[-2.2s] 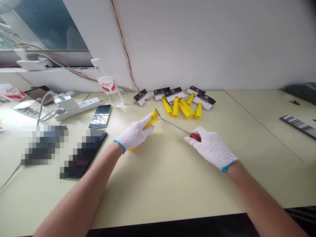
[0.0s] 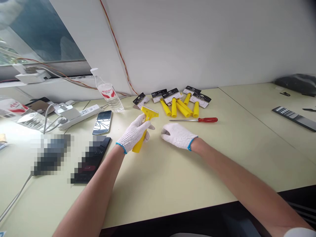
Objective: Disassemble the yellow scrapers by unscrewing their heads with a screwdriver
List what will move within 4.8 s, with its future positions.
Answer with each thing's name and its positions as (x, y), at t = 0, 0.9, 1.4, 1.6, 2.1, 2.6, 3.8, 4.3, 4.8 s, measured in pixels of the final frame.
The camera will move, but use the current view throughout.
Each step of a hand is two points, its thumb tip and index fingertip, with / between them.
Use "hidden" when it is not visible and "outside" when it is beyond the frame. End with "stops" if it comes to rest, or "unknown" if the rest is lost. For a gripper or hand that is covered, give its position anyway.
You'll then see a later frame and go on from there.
red-handled screwdriver: (195, 120) (195, 120) (195, 120) (195, 120) (195, 120) (195, 120) hidden (175, 132) (175, 132)
yellow scraper: (143, 129) (146, 133) (148, 128) (148, 128) (144, 130) (146, 138) (135, 131) stops
metal scraper blade: (151, 109) (157, 115) (165, 119) (166, 120) (155, 110) (157, 118) (142, 111) stops
left hand: (151, 124)/(153, 121) (154, 125)/(154, 129) (154, 126)/(160, 119) (155, 127)/(160, 121) (152, 122)/(151, 128) (158, 130)/(153, 135) (146, 121)/(142, 128) stops
right hand: (163, 136)/(165, 137) (171, 120)/(167, 118) (168, 123)/(168, 131) (168, 126)/(171, 132) (173, 120)/(172, 123) (172, 124)/(172, 121) unknown

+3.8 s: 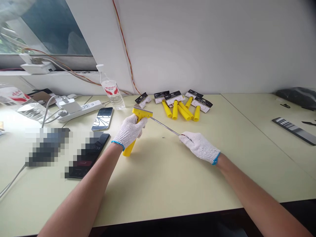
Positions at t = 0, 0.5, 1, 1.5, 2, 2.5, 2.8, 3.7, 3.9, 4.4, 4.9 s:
metal scraper blade: (144, 110) (145, 110) (145, 111) (150, 114) (147, 112) (146, 111) (145, 111) stops

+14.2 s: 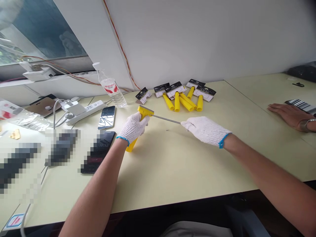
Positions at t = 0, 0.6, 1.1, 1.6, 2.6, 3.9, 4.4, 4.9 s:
red-handled screwdriver: (179, 123) (185, 117) (192, 119) (195, 120) stops
yellow scraper: (137, 126) (138, 126) (139, 127) (144, 130) (150, 118) (131, 125) (139, 109) (148, 108)
metal scraper blade: (146, 108) (147, 108) (147, 108) (152, 111) (160, 109) (153, 117) stops
left hand: (149, 119)/(145, 124) (149, 119)/(145, 125) (151, 118)/(147, 124) (155, 121)/(152, 127) (156, 121)/(156, 106) (136, 114)/(137, 121) (151, 106)/(155, 104) (146, 102)/(148, 98)
right hand: (183, 117)/(191, 126) (185, 124)/(191, 125) (192, 122)/(196, 123) (160, 117)/(161, 119) unknown

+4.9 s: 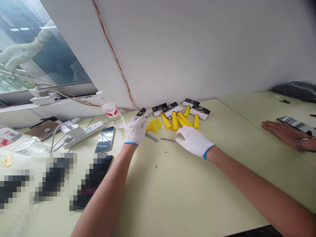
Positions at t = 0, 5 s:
yellow scraper: (147, 128) (133, 133)
yellow scraper: (165, 120) (117, 123)
left hand: (144, 122)/(146, 118) (86, 123)/(87, 124)

